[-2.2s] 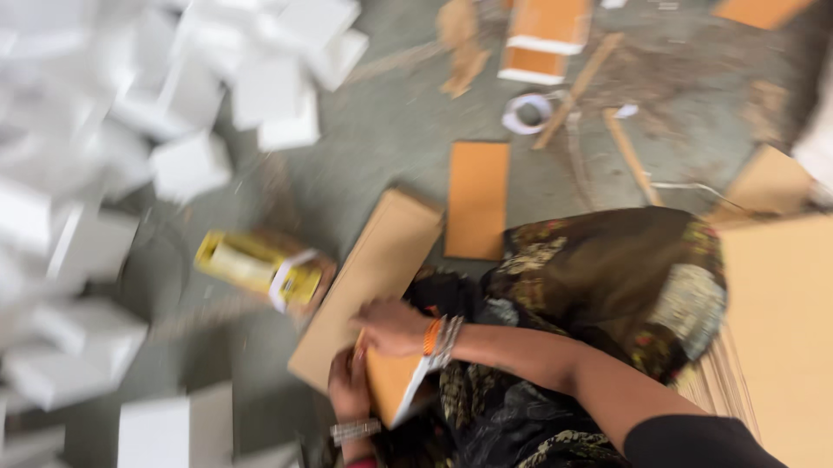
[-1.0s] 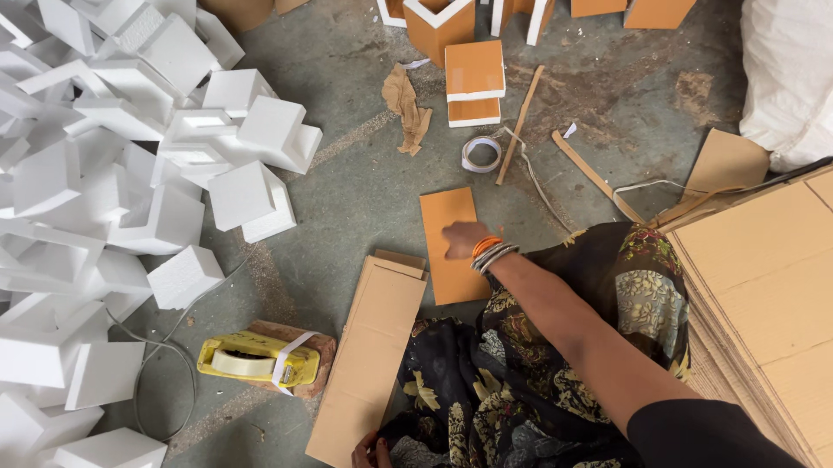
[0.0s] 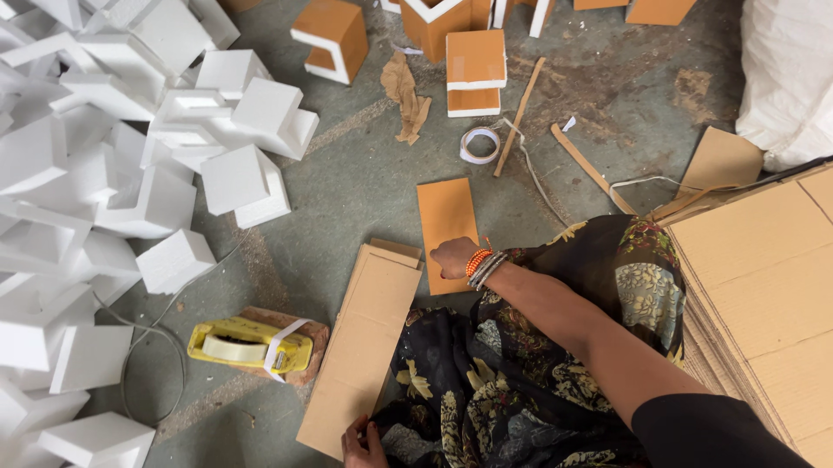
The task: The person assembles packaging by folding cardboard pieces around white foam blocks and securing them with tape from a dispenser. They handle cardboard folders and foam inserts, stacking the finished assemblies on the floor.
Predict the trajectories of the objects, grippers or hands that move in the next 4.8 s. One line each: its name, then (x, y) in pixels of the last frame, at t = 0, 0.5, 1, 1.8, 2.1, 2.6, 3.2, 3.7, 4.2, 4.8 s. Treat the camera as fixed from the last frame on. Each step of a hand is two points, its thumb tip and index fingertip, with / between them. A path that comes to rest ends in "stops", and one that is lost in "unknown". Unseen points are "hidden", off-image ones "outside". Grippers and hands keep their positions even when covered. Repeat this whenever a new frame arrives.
left hand: (369, 422)/(361, 416) (374, 422)/(367, 416) (393, 437)/(377, 426) (372, 375)/(352, 357) (317, 371)/(305, 345) outside (392, 392)/(387, 376) (396, 393)/(388, 382) (361, 378)/(357, 355) (335, 401)/(327, 374)
right hand: (445, 277)/(445, 262) (442, 349)/(442, 333) (451, 352)/(458, 330) (502, 453)/(524, 415) (491, 456)/(513, 416) (459, 308)/(449, 258) (607, 290)/(617, 259) (716, 299)/(755, 269) (663, 350)/(713, 306) (591, 251)/(590, 242)

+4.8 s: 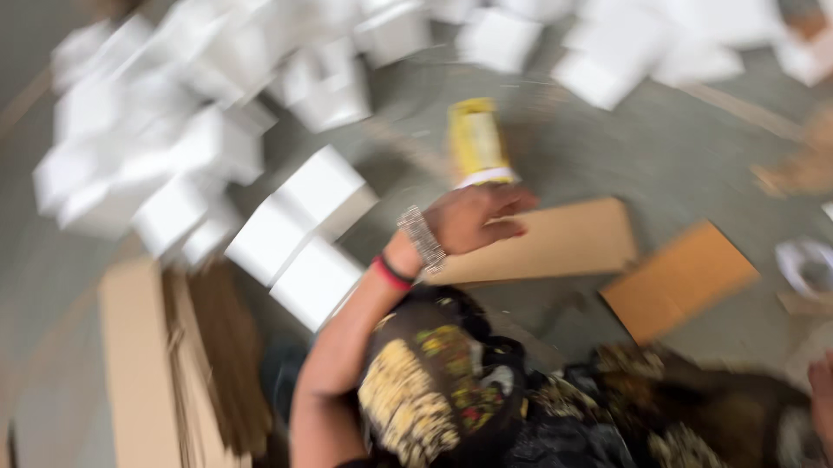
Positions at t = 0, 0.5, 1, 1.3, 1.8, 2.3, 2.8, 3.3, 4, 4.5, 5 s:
thick stack of brown cardboard pieces: hidden outside outside outside outside outside (176, 245) (512, 154) (466, 157) (515, 165) (510, 171)
left hand: (516, 240)/(523, 214) (217, 384)/(202, 372) outside outside outside (197, 465)/outside (274, 287)/(227, 252) (463, 207)/(449, 131) (457, 217)/(438, 176) (434, 241)/(437, 191) (470, 232)/(445, 194)
right hand: (796, 351)/(804, 343) (643, 276)/(655, 267) (590, 270)/(604, 263) (579, 261)/(593, 255) (573, 246)/(586, 243) (591, 240)/(603, 234) (516, 237)/(516, 184) (508, 198)/(515, 136) (475, 220)/(479, 191) (525, 179)/(523, 178) (514, 183)/(514, 190)

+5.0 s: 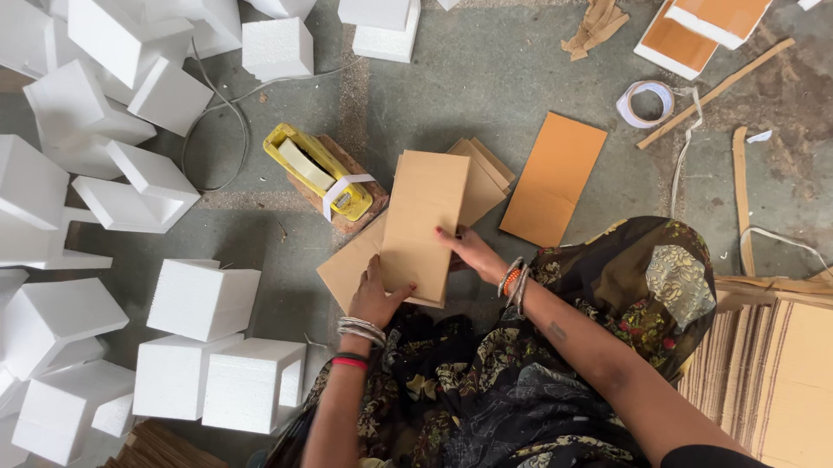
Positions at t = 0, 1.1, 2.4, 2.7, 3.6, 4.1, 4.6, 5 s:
thick stack of brown cardboard pieces: (424, 226) (480, 126) stops
thin bunch of orange-faced creased cardboard pieces: hidden (421, 226) (422, 224) (413, 228) (411, 225) (402, 230) (390, 239) (398, 231)
left hand: (413, 290)/(376, 258) (403, 290)/(390, 298) (380, 273)/(371, 265) (362, 268)/(352, 258) (405, 260)/(403, 255) (368, 267)/(361, 254) (376, 257)/(369, 253) (376, 258)/(370, 250)
right hand: (438, 227)/(445, 225) (455, 203)/(465, 158) (472, 206)/(473, 178) (473, 198)/(472, 183) (450, 216)/(463, 199) (458, 221)/(455, 202) (435, 253)/(432, 227) (445, 235)/(440, 214)

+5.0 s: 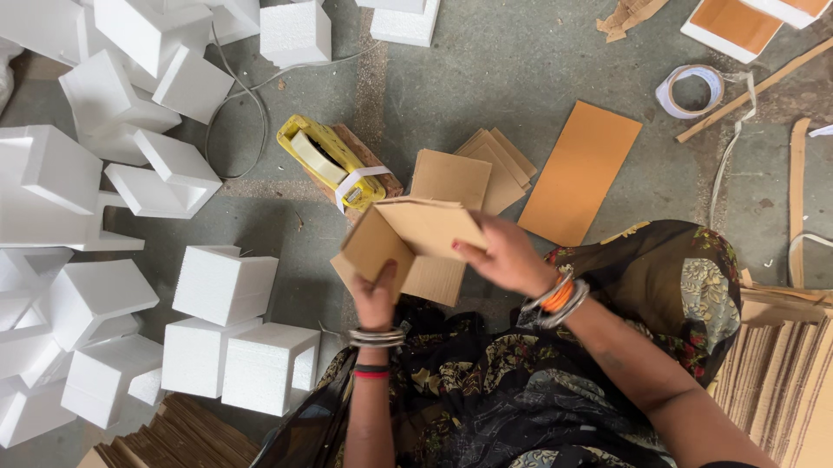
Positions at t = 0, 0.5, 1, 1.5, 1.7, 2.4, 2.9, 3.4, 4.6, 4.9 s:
thin bunch of orange-faced creased cardboard pieces: (410, 237) (413, 232) (420, 240) (429, 234) (428, 231) (423, 238) (399, 253) (424, 237) (588, 166) (602, 156)
left hand: (390, 262)/(385, 253) (355, 264)/(348, 259) (340, 269)/(326, 246) (388, 268)/(379, 252) (406, 260)/(393, 246) (394, 264)/(384, 250) (397, 254)/(380, 246) (386, 266)/(384, 257) (568, 226)/(558, 216) (564, 251)/(558, 242)
right hand: (456, 246)/(451, 222) (502, 204)/(487, 167) (491, 212)/(483, 176) (480, 224)/(489, 174) (469, 223)/(495, 186) (477, 222)/(480, 206) (441, 281)/(441, 254) (475, 236)/(475, 218) (635, 118)/(636, 92) (629, 114)/(660, 64)

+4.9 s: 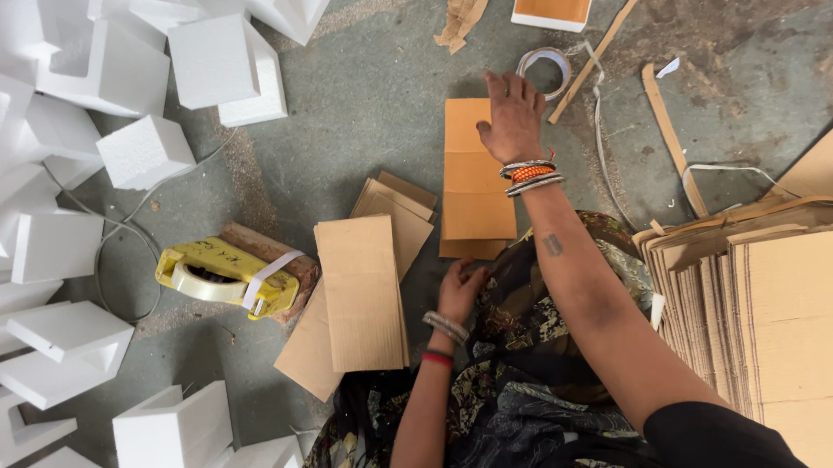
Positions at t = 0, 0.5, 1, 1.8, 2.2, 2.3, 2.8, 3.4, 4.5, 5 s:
thin bunch of orange-faced creased cardboard pieces: hidden hidden (354, 286) (310, 292) (319, 298) (331, 295) (322, 296) (325, 299) (348, 296) (330, 298)
left hand: (479, 269)/(473, 260) (385, 373)/(384, 376) (367, 351)/(365, 349) (299, 364)/(271, 363) (296, 357)/(265, 353) (307, 349)/(278, 343) (291, 356)/(283, 349) (318, 338)/(309, 332) (372, 334)/(371, 325) (321, 349)/(316, 340)
right hand: (481, 129)/(487, 78) (375, 222)/(368, 183) (364, 248)/(352, 212) (355, 261)/(355, 230) (368, 260)/(358, 231) (373, 258)/(363, 234) (371, 258)/(363, 230) (354, 288)/(351, 257) (366, 276)/(371, 240) (367, 264)/(365, 237)

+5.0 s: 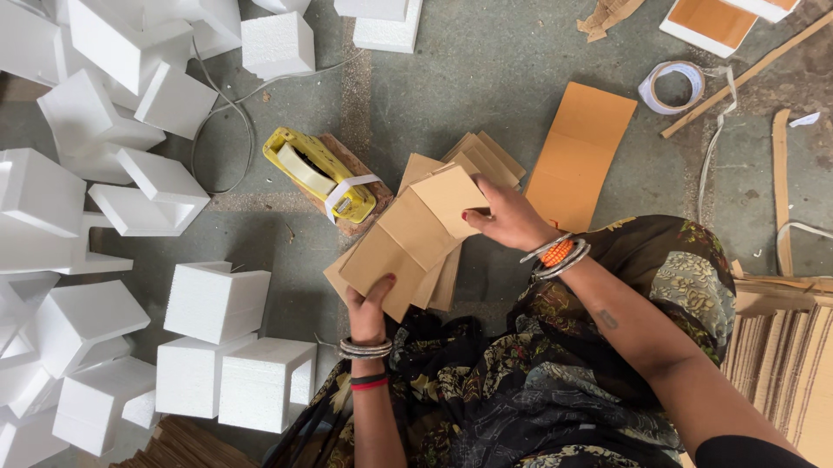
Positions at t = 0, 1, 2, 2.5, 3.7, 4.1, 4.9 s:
thin bunch of orange-faced creased cardboard pieces: (414, 237) (409, 232) (415, 237) (416, 237) (407, 249) (481, 204) (597, 159)
left hand: (387, 282)/(385, 273) (350, 287)/(343, 271) (397, 266)/(380, 255) (387, 274)/(377, 262) (397, 274)/(396, 264) (441, 254)/(433, 235) (551, 242)/(526, 216)
right hand: (464, 214)/(468, 189) (481, 185)/(470, 157) (459, 213)/(478, 178) (466, 214)/(467, 193) (452, 246)/(447, 222) (534, 178)/(547, 152) (628, 122)/(657, 73)

